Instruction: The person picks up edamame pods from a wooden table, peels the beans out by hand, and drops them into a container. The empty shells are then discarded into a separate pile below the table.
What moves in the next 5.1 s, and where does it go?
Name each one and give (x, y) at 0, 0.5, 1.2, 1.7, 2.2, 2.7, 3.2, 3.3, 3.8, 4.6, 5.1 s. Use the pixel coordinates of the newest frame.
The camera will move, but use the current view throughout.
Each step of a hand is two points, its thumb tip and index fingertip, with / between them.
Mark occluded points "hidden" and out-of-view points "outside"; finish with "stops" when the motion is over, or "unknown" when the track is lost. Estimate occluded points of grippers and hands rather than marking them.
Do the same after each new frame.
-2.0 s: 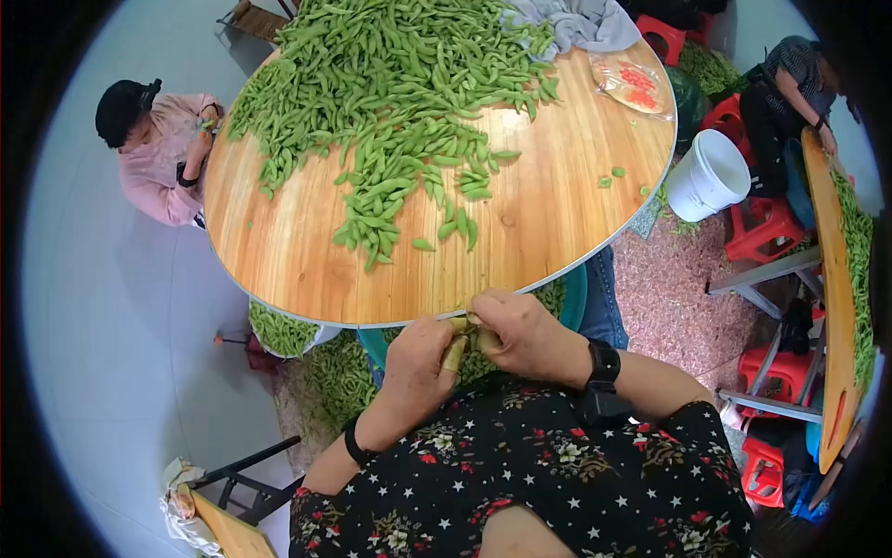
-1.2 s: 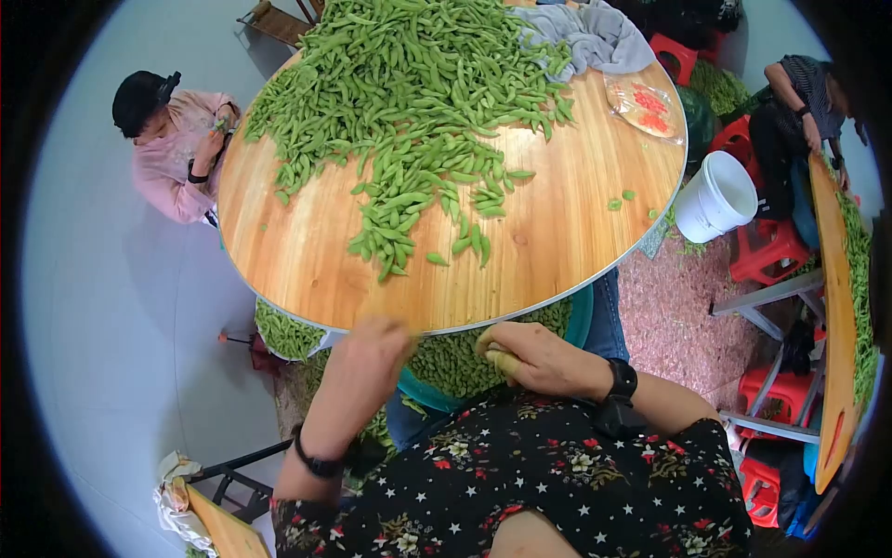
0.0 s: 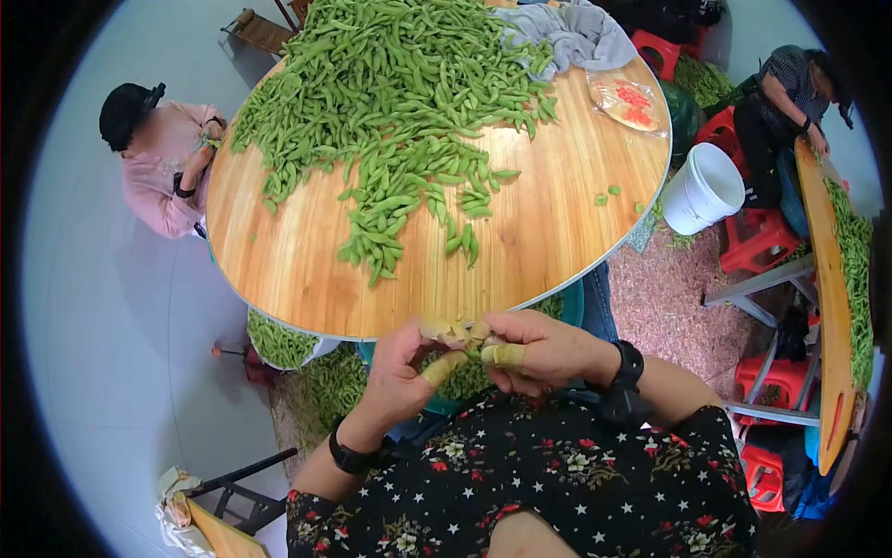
small peeling knife: (484, 343) (479, 338) (488, 351) (480, 312) (482, 302) (484, 331) (479, 335) (478, 337) (475, 343) (482, 358) (492, 347)
green edamame pod: hidden hidden hidden (370, 212) (464, 289) (466, 324) (463, 327) (461, 329) (466, 350) (406, 411) hidden
left hand: (458, 357)/(452, 339) (464, 357)/(464, 345) (373, 238)/(370, 237) (377, 214)/(380, 203) (449, 319)/(451, 293) (452, 347)/(454, 318) (453, 341)/(451, 328) (447, 338)/(450, 333) (461, 363)/(463, 349) (387, 418)/(405, 397) (394, 211)/(396, 199)
right hand: (486, 353)/(478, 360) (469, 356)/(467, 357) (486, 359)/(485, 353) (481, 323)/(472, 326) (480, 306)/(468, 310) (483, 329)/(465, 331) (475, 339)/(462, 341) (476, 344)/(469, 344) (474, 356)/(480, 340) (485, 370)/(481, 359) (490, 360)/(484, 355)

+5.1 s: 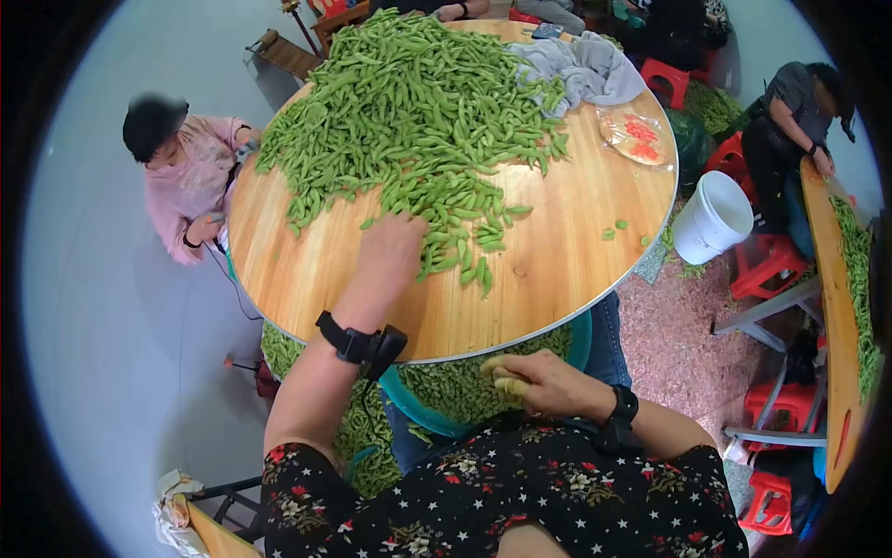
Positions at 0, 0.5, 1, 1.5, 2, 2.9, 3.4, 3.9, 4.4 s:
small peeling knife: (502, 372) (495, 309) (499, 321) (496, 360) (491, 362) (498, 358) (502, 367) (493, 386) (511, 348)
green edamame pod: hidden (485, 300) (480, 312) (478, 354) (473, 354) (476, 372) (479, 391) (424, 429) hidden
left hand: (413, 242)/(415, 231) (466, 324)/(467, 310) (462, 335)/(473, 307) (460, 357)/(479, 343) (458, 361)/(460, 356) (468, 381)/(477, 366) (464, 395)/(472, 382) (414, 414)/(415, 393) (403, 268)/(403, 254)
right hand: (499, 385)/(494, 380) (495, 318)/(481, 322) (495, 330)/(480, 316) (495, 354)/(478, 355) (486, 364)/(476, 367) (481, 378)/(489, 365) (488, 389)/(490, 384) (495, 396)/(489, 388) (511, 362)/(501, 360)

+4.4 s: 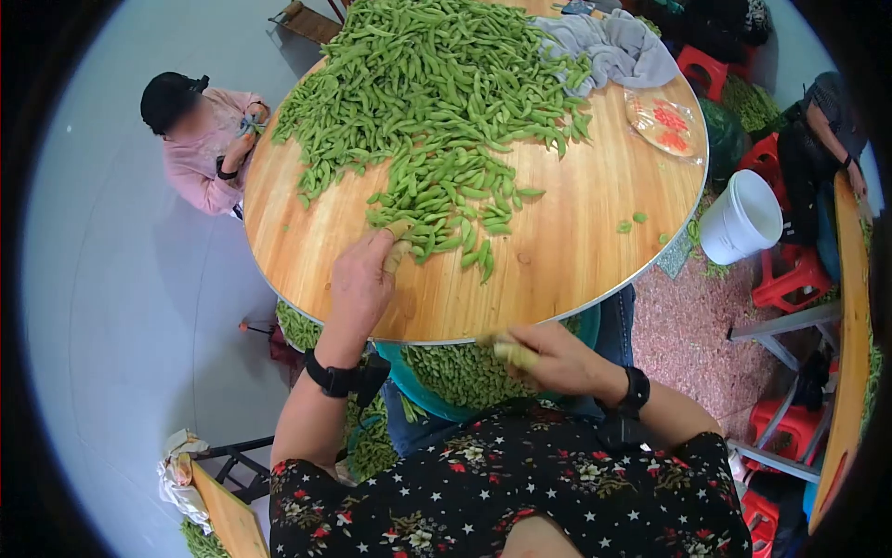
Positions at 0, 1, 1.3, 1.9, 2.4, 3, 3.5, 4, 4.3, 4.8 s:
small peeling knife: (502, 342) (488, 345) (475, 354) (489, 350) (495, 342) (483, 357) (493, 370) (489, 346) (490, 357) (483, 304)
green edamame pod: (400, 239) (463, 339) (466, 359) (472, 359) (476, 347) (462, 363) hidden hidden hidden hidden
left hand: (400, 248)/(401, 234) (449, 348)/(447, 341) (457, 375)/(458, 362) (447, 368)/(456, 355) (460, 359)/(466, 342) (448, 383)/(452, 360) (441, 161)/(455, 143) (431, 158)/(436, 149) (470, 195)/(471, 176) (450, 276)/(454, 265)
right hand: (499, 357)/(491, 353) (487, 359)/(491, 345) (489, 372)/(486, 360) (481, 357)/(484, 374) (478, 355)/(478, 361) (469, 372)/(466, 374) (485, 379)/(475, 379) (482, 356)/(472, 350) (487, 369)/(484, 378) (475, 310)/(463, 302)

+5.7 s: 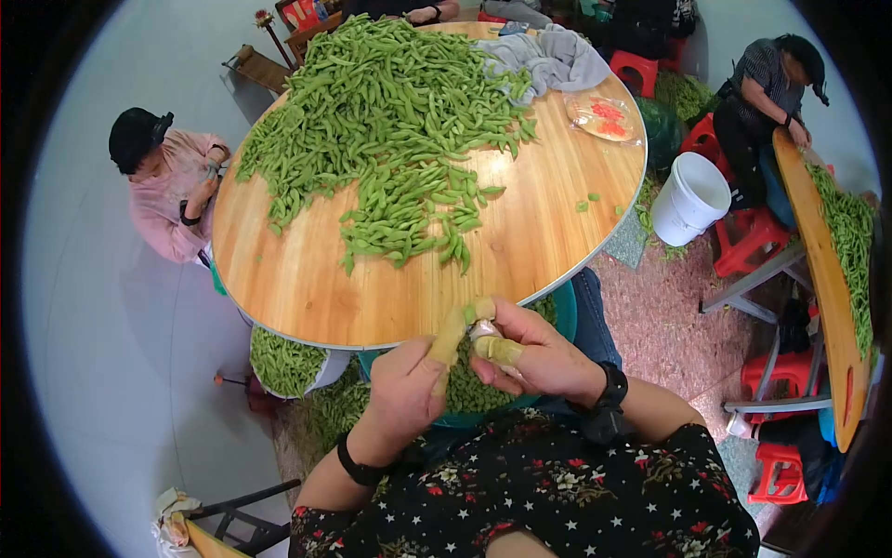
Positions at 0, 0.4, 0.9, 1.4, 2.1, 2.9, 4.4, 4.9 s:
small peeling knife: (482, 331) (477, 332) (484, 338) (478, 343) (495, 353) (492, 343) hidden (477, 368)
green edamame pod: (468, 315) (458, 329) (461, 337) (466, 354) (456, 356) (459, 352) hidden hidden
green edamame pod: hidden hidden hidden hidden hidden hidden (395, 275) (403, 306)
left hand: (448, 355)/(459, 326) (449, 349)/(445, 321) (446, 349)/(453, 341) (458, 370)/(464, 351) (440, 372)/(425, 345) (458, 366)/(460, 353) (391, 278)/(386, 269) (404, 316)/(400, 304)
right hand: (479, 338)/(461, 331) (471, 339)/(458, 338) (481, 347)/(478, 349) (477, 351)/(478, 342) (479, 368)/(478, 360) (472, 362)/(468, 342) (656, 531)/(622, 519) (477, 381)/(476, 374)

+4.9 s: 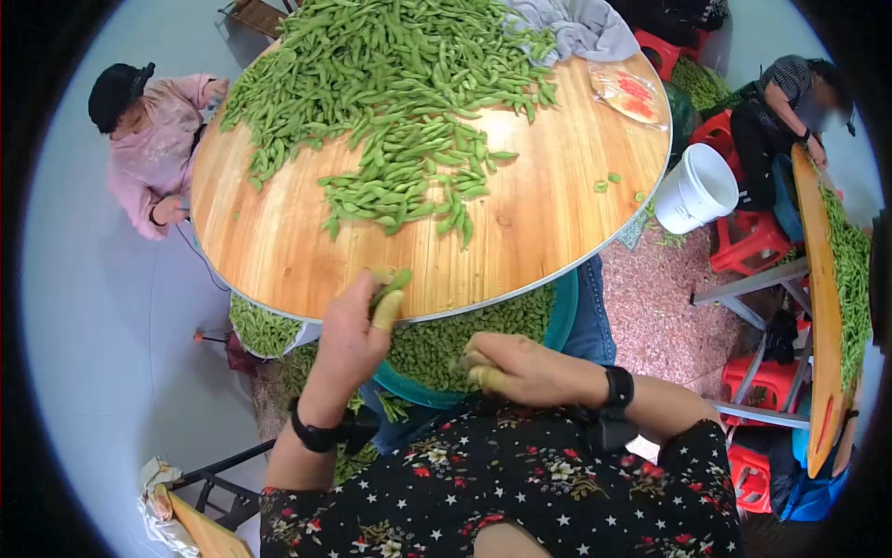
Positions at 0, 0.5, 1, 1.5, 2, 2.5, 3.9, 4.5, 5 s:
small peeling knife: (474, 360) (481, 313) (472, 325) (464, 337) (488, 324) (492, 304) (495, 318) (478, 340) (497, 322)
green edamame pod: (394, 285) (460, 303) (468, 347) (443, 339) (454, 327) (465, 328) (468, 338) hidden hidden
left hand: (395, 296)/(391, 281) (444, 321)/(455, 292) (450, 369)/(453, 359) (441, 362)/(439, 330) (451, 346)/(448, 331) (463, 351)/(463, 330) (472, 366)/(464, 363) (359, 340)/(353, 322) (409, 148)/(415, 136)
right hand: (473, 375)/(471, 365) (476, 323)/(457, 312) (464, 346)/(449, 343) (454, 343)/(450, 348) (470, 341)/(472, 318) (472, 322)/(470, 307) (474, 333)/(489, 345) (477, 349)/(475, 345) (496, 331)/(489, 337)

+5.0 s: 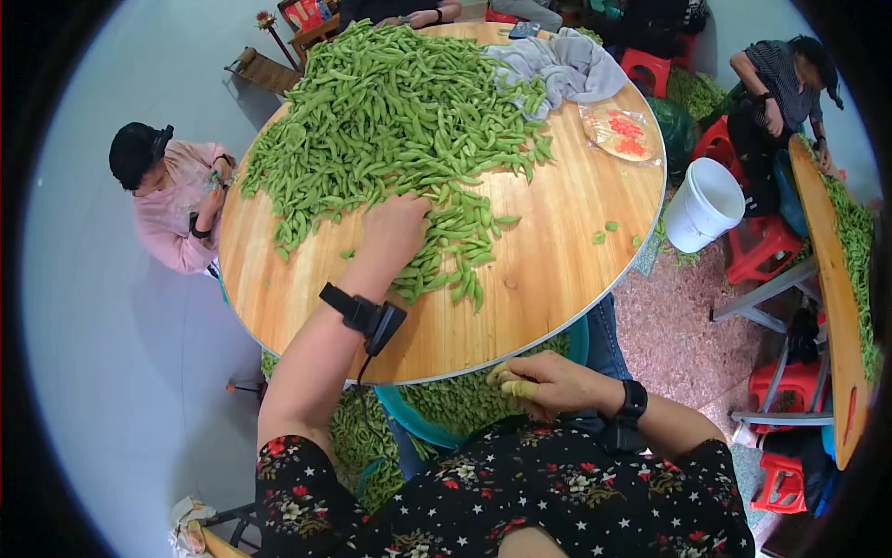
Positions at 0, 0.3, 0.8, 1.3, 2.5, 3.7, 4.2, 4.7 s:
small peeling knife: (507, 377) (496, 364) (503, 292) (498, 326) (484, 373) (478, 316) (482, 340) (484, 365)
green edamame pod: hidden hidden (484, 284) (485, 315) (471, 386) hidden hidden hidden
green edamame pod: hidden hidden hidden hidden hidden (448, 292) (458, 335) (460, 362)
left hand: (419, 222)/(424, 209) (410, 233)/(411, 223) (467, 295)/(476, 270) (466, 342)/(474, 319) (457, 412)/(465, 393) (436, 302)/(442, 288) (449, 348)/(452, 332) (449, 376)/(452, 365)
right hand: (506, 385)/(502, 389) (494, 375)/(492, 381) (500, 295)/(483, 291) (490, 337)/(474, 323) (487, 387)/(486, 375) (474, 329)/(463, 325) (480, 349)/(476, 350) (492, 380)/(488, 365)

